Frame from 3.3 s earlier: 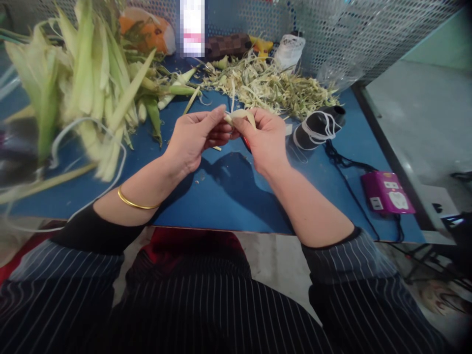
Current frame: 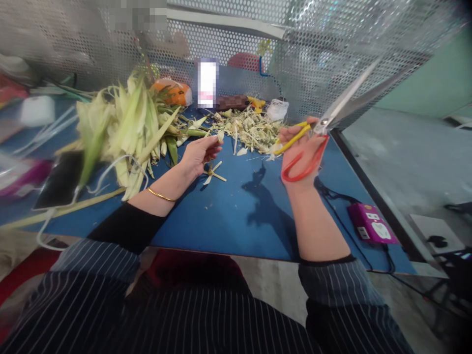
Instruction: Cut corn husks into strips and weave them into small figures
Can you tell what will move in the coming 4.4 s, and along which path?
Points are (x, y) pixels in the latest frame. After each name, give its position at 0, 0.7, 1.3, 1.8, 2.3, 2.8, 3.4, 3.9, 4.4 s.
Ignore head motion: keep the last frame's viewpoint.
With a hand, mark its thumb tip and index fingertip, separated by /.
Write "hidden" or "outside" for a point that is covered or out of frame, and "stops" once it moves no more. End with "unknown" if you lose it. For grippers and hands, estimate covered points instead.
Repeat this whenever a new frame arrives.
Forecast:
folded pale corn husk piece: (221, 137) (245, 174) (216, 133) (224, 139) (224, 143) (221, 142) (223, 136) (225, 140) (228, 144)
red and yellow scissors: hidden (301, 136) (253, 160) (247, 163) (248, 165) (256, 161) (241, 166) stops
thin curled husk strip: hidden (227, 192) (227, 192) (227, 192) (227, 192) (227, 192) (228, 192) (266, 144) hidden
left hand: (218, 138)/(219, 140) (248, 168)/(247, 170) (214, 133)/(216, 136) (220, 141)/(221, 142) (222, 141)/(223, 143) (222, 139)/(222, 144) (225, 132)/(220, 140) (227, 137)/(221, 144) (232, 142)/(226, 148)

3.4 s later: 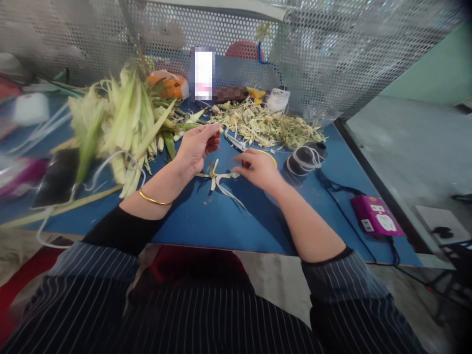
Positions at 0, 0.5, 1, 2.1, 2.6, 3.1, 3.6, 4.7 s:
folded pale corn husk piece: (220, 129) (222, 133) (225, 137) (241, 159) (238, 162) (235, 152) stops
thin curled husk strip: (226, 187) (265, 135) hidden hidden hidden (325, 201) stops
left hand: (222, 124)/(217, 133) (224, 129)/(218, 137) (229, 134)/(224, 141) (246, 161)/(241, 161) (237, 163)/(237, 169) (239, 153)/(234, 160) (235, 149)/(232, 156) (233, 149)/(233, 154)
right hand: (235, 168)/(235, 163) (269, 147)/(265, 152) unknown

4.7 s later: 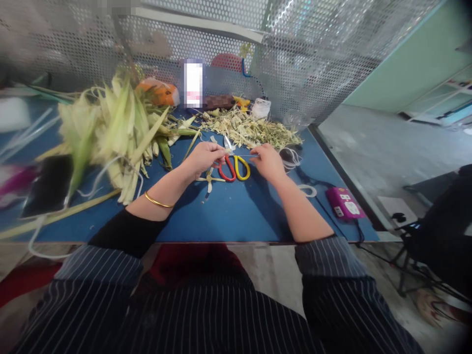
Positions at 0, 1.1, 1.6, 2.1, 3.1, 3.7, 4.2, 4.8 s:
folded pale corn husk piece: (227, 152) (222, 147) (229, 157) (216, 147) (210, 140) (211, 140) (210, 138) (222, 148)
red and yellow scissors: (232, 161) (232, 161) (232, 161) (232, 161) (256, 175) (249, 165) (244, 171) (248, 172)
black thread spool: (290, 157) (282, 156) (266, 149) stops
left hand: (227, 152)/(227, 157) (224, 147)/(223, 151) (228, 158)/(230, 163) (216, 148)/(218, 150) (208, 140)/(209, 143) (210, 141)/(210, 144) (209, 137)/(209, 139) (224, 150)/(221, 153)
right hand: (254, 160)/(251, 156) (238, 153)/(231, 149) (217, 180)/(207, 176) (225, 173)/(219, 170) (253, 179)/(251, 176) (242, 164)/(245, 167) (244, 171)/(247, 168) (222, 156)/(224, 160)

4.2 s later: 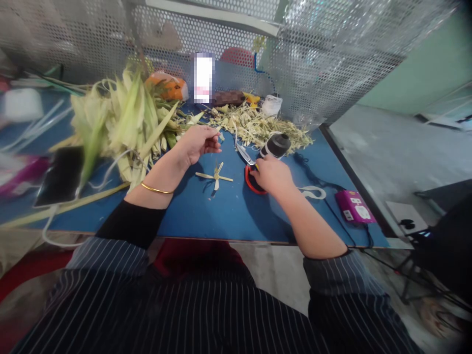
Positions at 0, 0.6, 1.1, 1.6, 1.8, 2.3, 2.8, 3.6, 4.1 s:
folded pale corn husk piece: (220, 135) (231, 145) (234, 147) (226, 137) (224, 135) (223, 133) (221, 131) (233, 133) (244, 146)
red and yellow scissors: (252, 169) (262, 173) stops
cross-shaped woven husk figure: (217, 177) (217, 177) (217, 177) (217, 177) (217, 177) (217, 177) (217, 177) (248, 151) (249, 150)
left hand: (218, 133)/(218, 135) (234, 147)/(230, 151) (234, 151)/(233, 155) (228, 141)/(227, 143) (224, 138)/(225, 141) (224, 135)/(223, 138) (222, 133)/(221, 136) (235, 134)/(232, 139) (247, 149)/(243, 153)
right hand: (252, 170)/(255, 166) (231, 154)/(232, 158) (235, 153)/(236, 155) (267, 164)/(265, 167) (281, 174)/(279, 178) (286, 156)/(286, 162) (242, 162)/(240, 159) (246, 151)/(245, 149) (246, 151)/(246, 149)

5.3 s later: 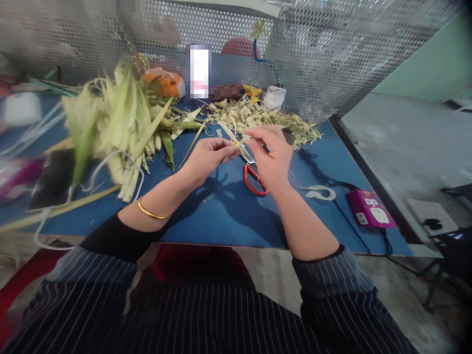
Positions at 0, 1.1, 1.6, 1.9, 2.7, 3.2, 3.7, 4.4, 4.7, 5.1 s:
cross-shaped woven husk figure: (237, 144) (235, 144) (236, 144) (234, 143) (237, 149) (236, 149) (238, 147) (236, 148) (232, 146) (228, 145)
left hand: (240, 148)/(238, 152) (239, 152)/(238, 156) (239, 144)/(237, 150) (238, 142)/(236, 143) (238, 147)/(240, 144) (243, 150)/(241, 147) (245, 154)/(244, 150) (244, 150)/(241, 148) (236, 146)/(234, 143) (232, 147)/(232, 145)
right hand: (249, 139)/(246, 136) (240, 153)/(241, 154) (243, 148)/(245, 149) (242, 149)/(245, 150) (240, 150)/(244, 151) (241, 151)/(244, 152) (241, 147)/(244, 150) (240, 149)/(244, 152) (239, 149)/(240, 149) (227, 159)/(225, 165)

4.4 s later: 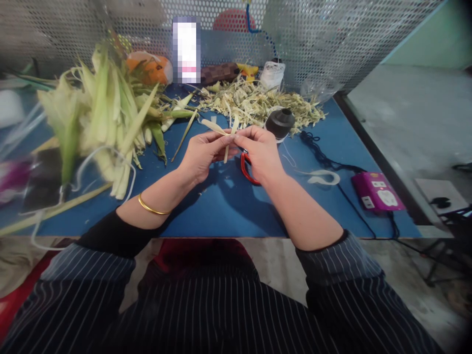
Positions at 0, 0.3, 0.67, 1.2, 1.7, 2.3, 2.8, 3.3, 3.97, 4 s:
left hand: (237, 136)/(234, 135) (229, 133)/(228, 130) (225, 134)/(225, 132) (232, 141)/(230, 141) (236, 141)/(230, 142) (235, 139)/(230, 139) (232, 139)/(225, 141) (232, 141)/(225, 140) (229, 125)/(228, 135) (228, 124)/(227, 133)
right hand: (233, 135)/(238, 139) (232, 136)/(233, 136) (219, 147)/(218, 155) (233, 133)/(235, 138) (237, 133)/(236, 137) (235, 133)/(235, 137) (234, 137)/(228, 140) (233, 143)/(231, 144) (236, 141)/(235, 144) (237, 141)/(235, 144)

